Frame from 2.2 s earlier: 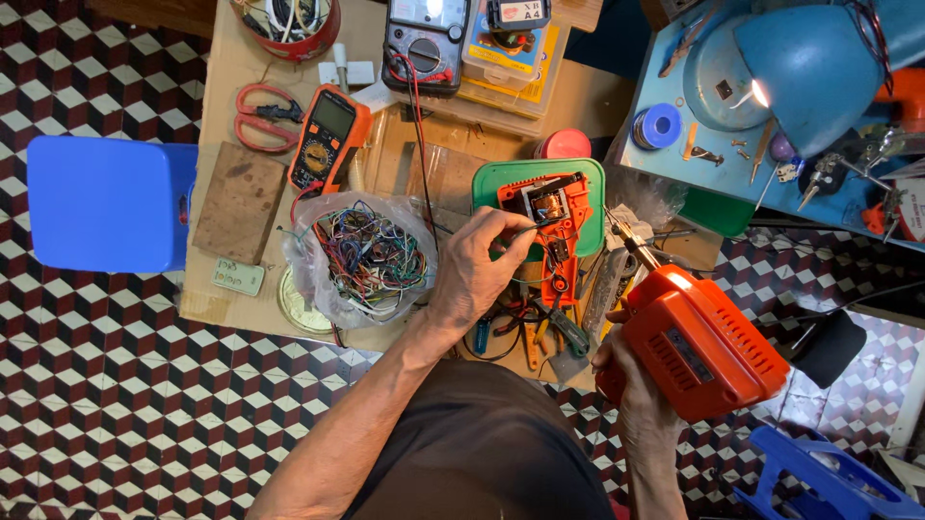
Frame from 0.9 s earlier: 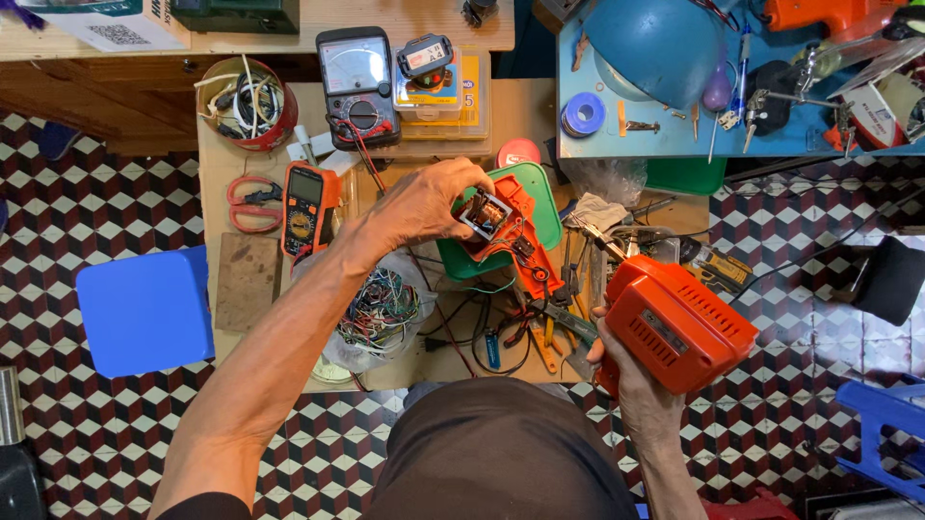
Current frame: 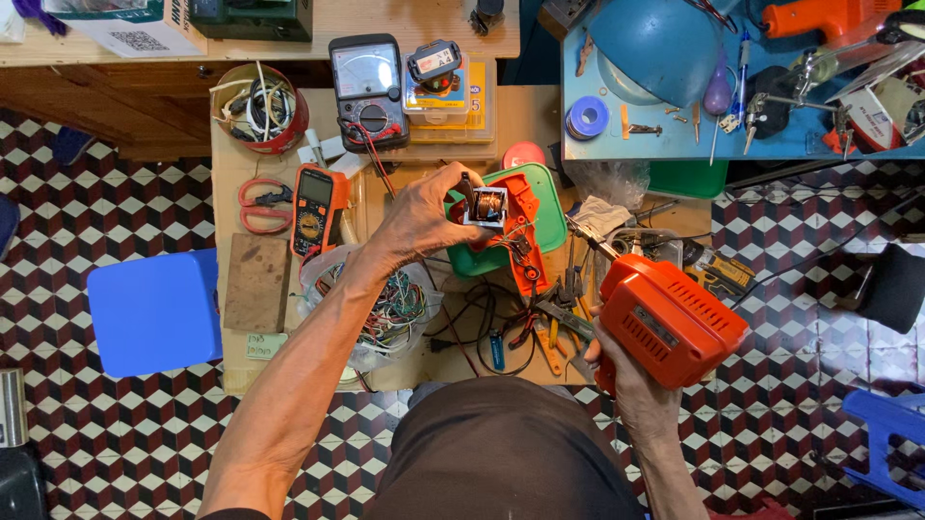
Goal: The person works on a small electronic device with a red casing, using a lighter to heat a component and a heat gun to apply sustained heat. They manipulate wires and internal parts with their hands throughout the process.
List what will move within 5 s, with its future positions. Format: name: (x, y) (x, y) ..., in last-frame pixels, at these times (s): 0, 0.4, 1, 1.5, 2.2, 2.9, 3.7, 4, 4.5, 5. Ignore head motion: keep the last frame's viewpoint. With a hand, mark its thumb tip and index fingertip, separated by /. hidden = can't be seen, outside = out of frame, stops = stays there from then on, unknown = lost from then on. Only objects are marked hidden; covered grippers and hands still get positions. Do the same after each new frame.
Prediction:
red soldering gun: (665, 321) (662, 319) (657, 318) (662, 317) (689, 281) (696, 235) (667, 214) (665, 204) (661, 195) (660, 195)
copper-wound transformer with prongs: (487, 205) (494, 205) (497, 200) (497, 200) (518, 189) (514, 190) (497, 201) (502, 199) (509, 195) (511, 196)
left hand: (483, 235)/(474, 192) (493, 228)/(486, 187) (498, 223)/(489, 183) (483, 226)/(479, 158) (512, 217)/(507, 207) (533, 210)/(533, 214) (539, 211)/(552, 206) (545, 205)/(552, 198) (552, 205)/(557, 192) (551, 205)/(559, 192)
right hand: (602, 336)/(602, 317) (598, 337)/(596, 319) (589, 342)/(590, 318) (596, 335)/(596, 319) (626, 307)/(628, 291) (644, 269)/(644, 255) (616, 251)/(628, 261) (615, 243)/(622, 246) (614, 238)/(622, 238) (613, 237)/(620, 234)

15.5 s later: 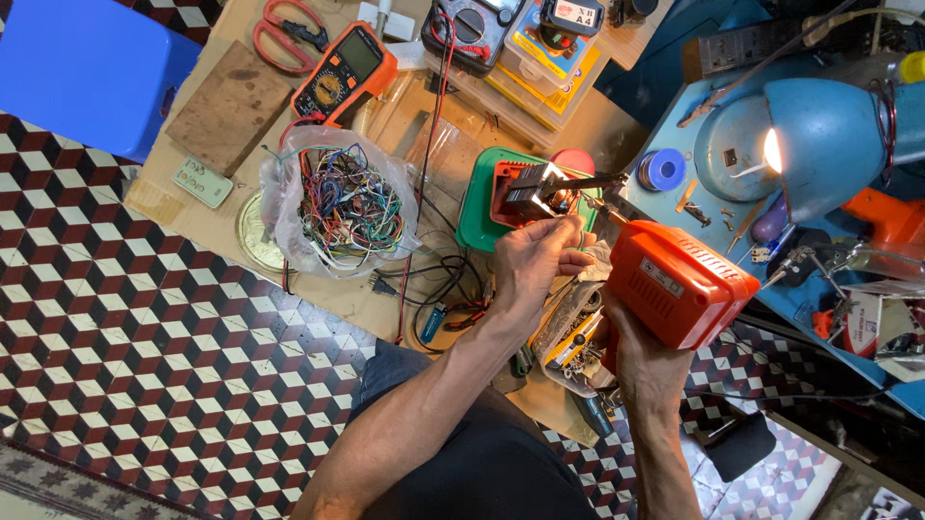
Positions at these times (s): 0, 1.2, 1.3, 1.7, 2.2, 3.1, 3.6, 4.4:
red soldering gun: (678, 285) (699, 299) (700, 301) (703, 305) (704, 311) (655, 348) (611, 348) (580, 325)
left hand: (573, 219)/(581, 227) (572, 220)/(578, 226) (573, 220)/(579, 225) (573, 219)/(579, 224) (572, 220)/(577, 227) (564, 222)/(567, 226) (564, 224)/(568, 231) (560, 223)/(561, 228)
right hand: (614, 301)/(621, 294) (625, 306)/(632, 294) (625, 307)/(630, 299) (629, 309)/(634, 305) (631, 311)/(637, 306) (636, 358)/(684, 365) (591, 368)/(626, 376) (562, 343)/(582, 340)

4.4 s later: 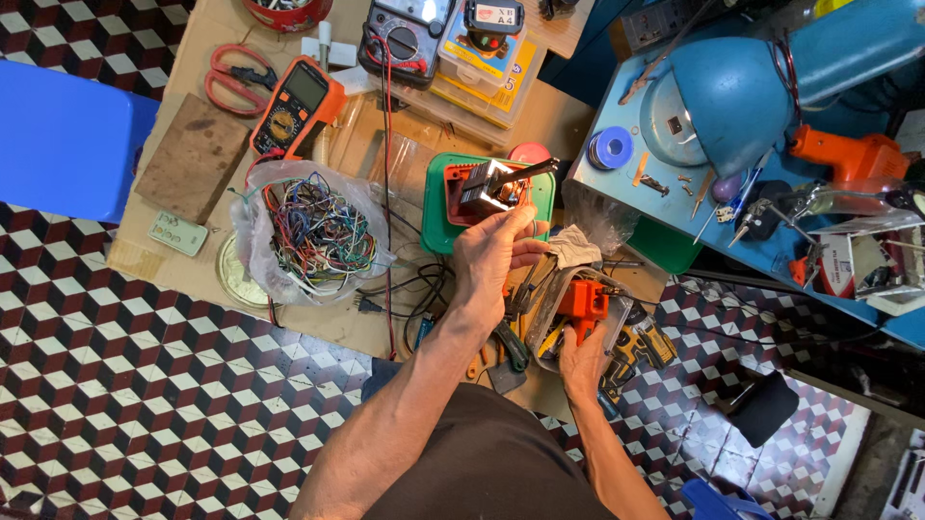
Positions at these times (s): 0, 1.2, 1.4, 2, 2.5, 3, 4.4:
copper-wound transformer with prongs: (488, 188) (497, 186) (504, 185) (513, 184) (514, 181) (511, 182) (505, 182)
left hand: (527, 210)/(533, 215) (522, 212)/(531, 209) (518, 221)/(520, 211) (520, 223)/(494, 155) stops
right hand: (569, 325)/(590, 319) (551, 197)/(540, 186) (547, 200)/(537, 187) (564, 199)/(559, 182) (541, 196)/(535, 179) (539, 192)/(538, 171) (535, 191)/(529, 181)

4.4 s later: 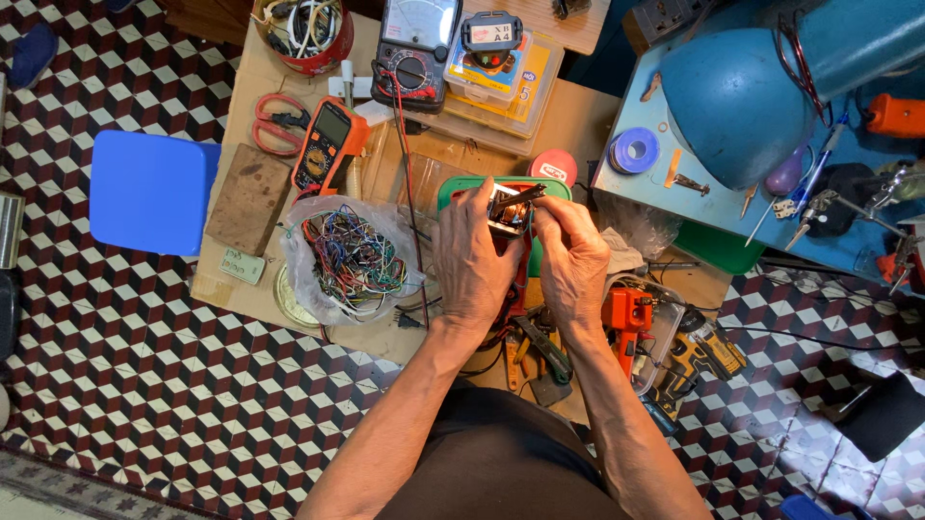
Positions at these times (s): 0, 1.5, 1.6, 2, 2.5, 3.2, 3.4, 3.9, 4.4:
copper-wound transformer with prongs: (507, 208) (487, 205) (487, 206) (500, 209) (502, 208) (498, 208) (491, 208) (504, 216) (501, 219)
red plastic casing half: (517, 283) (511, 255) (510, 256) (512, 264) (510, 257) stops
left hand: (523, 237)/(489, 179) (506, 221)/(485, 176) (506, 226)/(486, 182) (509, 230)/(493, 181) (503, 230)/(498, 177) (490, 232)/(490, 181) (485, 232)/(487, 183) (492, 237)/(505, 192) (484, 248)/(459, 180)
right hand: (540, 214)/(535, 203) (548, 226)/(546, 209) (544, 228)/(542, 211) (539, 233)/(539, 212) (542, 232)/(539, 212) (537, 232)/(537, 211) (537, 232)/(536, 210) (536, 234)/(536, 214) (544, 241)/(544, 222)

